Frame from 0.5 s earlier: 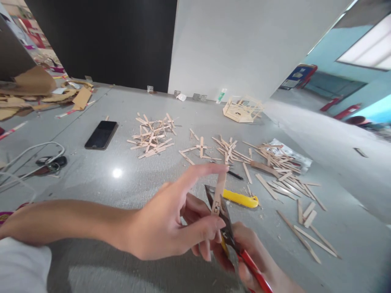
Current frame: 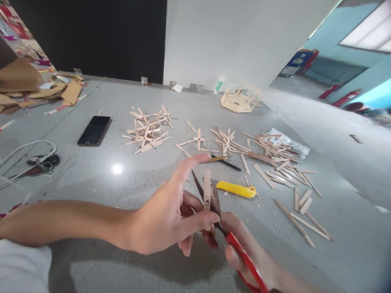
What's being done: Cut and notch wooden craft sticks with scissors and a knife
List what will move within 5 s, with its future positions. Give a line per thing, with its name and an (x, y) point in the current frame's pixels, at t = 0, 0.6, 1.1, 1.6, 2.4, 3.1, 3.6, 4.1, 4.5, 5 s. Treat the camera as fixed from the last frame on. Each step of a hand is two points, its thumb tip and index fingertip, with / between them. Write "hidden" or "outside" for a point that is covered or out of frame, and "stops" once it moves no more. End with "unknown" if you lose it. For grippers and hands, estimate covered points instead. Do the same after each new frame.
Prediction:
notched wooden craft stick: (207, 202) (208, 212) (207, 211) (207, 212) (207, 211) (207, 209) (206, 187) (208, 192) (207, 200) (204, 201)
scissors with red and yellow handles: (220, 229) (220, 234) (218, 232) (217, 230) (217, 232) (216, 231) (223, 205) (208, 200) (207, 206) (207, 206)
left hand: (222, 219)/(207, 164) (218, 232)/(222, 178) (227, 230)/(219, 189) (227, 228)/(216, 189) (226, 227)/(217, 185) (226, 225)/(217, 182) (217, 197)/(216, 156) (221, 214)/(214, 165) (219, 223)/(218, 175) (211, 220)/(219, 180)
right hand: (228, 254)/(205, 238) (223, 262)/(202, 242) (219, 244)/(191, 251) (210, 235)/(197, 251) (209, 234)/(199, 256) (206, 233)/(193, 254) (213, 210)/(212, 221) (216, 200)/(211, 197) (207, 201)/(211, 208) (206, 201)/(211, 209)

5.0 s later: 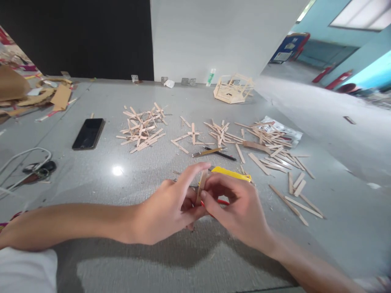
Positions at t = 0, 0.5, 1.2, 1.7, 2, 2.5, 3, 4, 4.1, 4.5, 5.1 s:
notched wooden craft stick: (199, 193) (198, 192) (198, 195) (196, 203) (196, 201) (201, 194) (202, 197) (198, 178) (198, 176) (191, 170) (184, 187)
scissors with red and yellow handles: (203, 203) (203, 203) (203, 203) (203, 203) (203, 203) (203, 203) (203, 203) (203, 203) (203, 203) (201, 195) (217, 226)
left hand: (207, 210)/(213, 171) (207, 209)/(212, 172) (196, 212)/(205, 159) (194, 214)/(212, 160) (197, 213)/(211, 160) (203, 212)/(213, 164) (205, 208)/(219, 188) (204, 183)/(200, 187) (206, 182)/(200, 184) (210, 175)/(196, 147) (193, 160)/(187, 156)
right hand: (201, 193)/(206, 199) (203, 190)/(202, 201) (206, 195)/(197, 196) (206, 202)/(200, 209) (210, 199)/(201, 206) (211, 193)/(205, 198) (213, 195)/(204, 201) (215, 184)/(216, 185) (210, 202)/(209, 195) (223, 202)/(205, 192) (215, 209)/(205, 201)

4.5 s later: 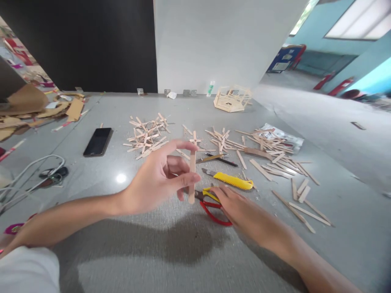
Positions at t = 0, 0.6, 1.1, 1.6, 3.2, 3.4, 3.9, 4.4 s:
notched wooden craft stick: (192, 173) (186, 186) (192, 215) (190, 230) (193, 223) (193, 229) (194, 219) (195, 217)
scissors with red and yellow handles: (202, 197) (211, 212) (201, 248) (182, 245) hidden (186, 232) (193, 228) (194, 227)
left hand: (209, 177)/(197, 152) (193, 163)/(188, 159) (200, 197)/(197, 188) (197, 213)/(191, 205) (193, 204)/(188, 202) (195, 205)/(191, 204) (196, 201)/(191, 199) (195, 199)/(190, 195)
right hand: (226, 207)/(208, 197) (216, 211)/(208, 205) (246, 278)/(207, 249) outside/(215, 273) unknown

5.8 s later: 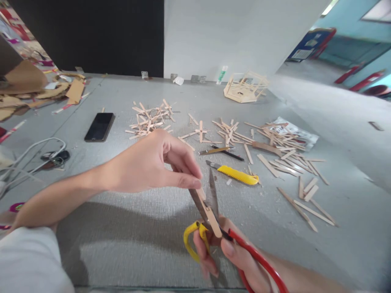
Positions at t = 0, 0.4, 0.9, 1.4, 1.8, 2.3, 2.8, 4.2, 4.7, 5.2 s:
notched wooden craft stick: (206, 206) (207, 206) (205, 203) (200, 202) (200, 203) (196, 207) (194, 182) (203, 202) (209, 200) (210, 184)
scissors with red and yellow handles: (217, 229) (217, 229) (216, 227) (211, 224) (211, 225) (209, 225) (205, 217) (195, 192) stops
left hand: (203, 187)/(200, 184) (203, 190)/(202, 184) (204, 183)/(208, 182) (203, 181)/(214, 183) (204, 180)/(214, 182) (204, 182)/(218, 185) (197, 158)/(205, 160) (208, 182)/(210, 184) (211, 179)/(213, 184) (204, 184)/(207, 185)
right hand: (226, 242)/(214, 263) (221, 243)/(215, 265) (215, 238)/(215, 261) (209, 239)/(208, 249) (210, 240)/(202, 247) (208, 237)/(203, 249) (215, 238)/(195, 245) (213, 201)/(204, 199) (219, 192)/(215, 200) (232, 191)/(218, 184)

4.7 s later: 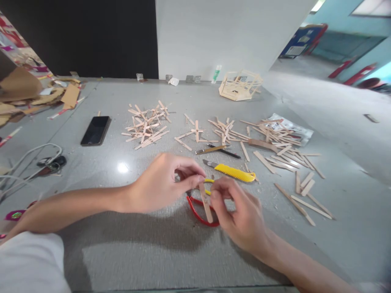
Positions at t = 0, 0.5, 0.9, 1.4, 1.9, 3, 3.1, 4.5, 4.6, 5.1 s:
notched wooden craft stick: (205, 199) (204, 183) (207, 191) (214, 188) (180, 167) (189, 178) stops
slim gold and black craft knife: (211, 150) (211, 150) (211, 150) (211, 150) (211, 150) (224, 180) (224, 179) (219, 199) (218, 200) (217, 209)
left hand: (205, 178)/(208, 183) (198, 183)/(202, 185) (209, 194)/(213, 198) (213, 198)/(210, 204) (185, 168)/(181, 177) (186, 175)/(185, 181) stops
right hand: (215, 191)/(211, 199) (227, 189)/(212, 183) (226, 191)/(219, 189) (221, 194)/(225, 192) (223, 176)/(211, 175) (197, 174)/(200, 181) (196, 173)/(201, 181) (197, 184)/(204, 196) (197, 184)/(203, 196) (196, 188)/(198, 198)

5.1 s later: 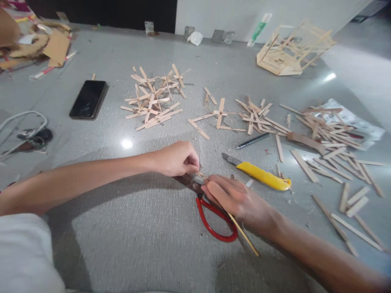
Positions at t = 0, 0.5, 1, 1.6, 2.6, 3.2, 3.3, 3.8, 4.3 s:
notched wooden craft stick: (199, 177) (199, 167) (200, 159) (197, 158) (205, 165) (205, 167) (205, 168) (206, 166) (205, 180)
slim gold and black craft knife: (236, 223) (275, 185) (264, 165) (257, 158) (268, 167) (269, 170) (263, 170) (260, 169) (256, 183)
left hand: (199, 171)/(194, 178) (196, 161)/(193, 166) (185, 148)/(195, 153) (208, 188)/(205, 161) (205, 186)/(208, 175) (207, 175)/(204, 158) (206, 175)/(204, 160) (203, 176)/(208, 162) (208, 191)/(207, 170)
right hand: (208, 189)/(209, 199) (228, 165)/(227, 162) (242, 157)/(232, 154) (240, 154)/(228, 152) (245, 154)/(235, 156) (240, 156)/(231, 157) (237, 155)/(222, 161) (226, 160)/(219, 163) (213, 168)/(223, 186)

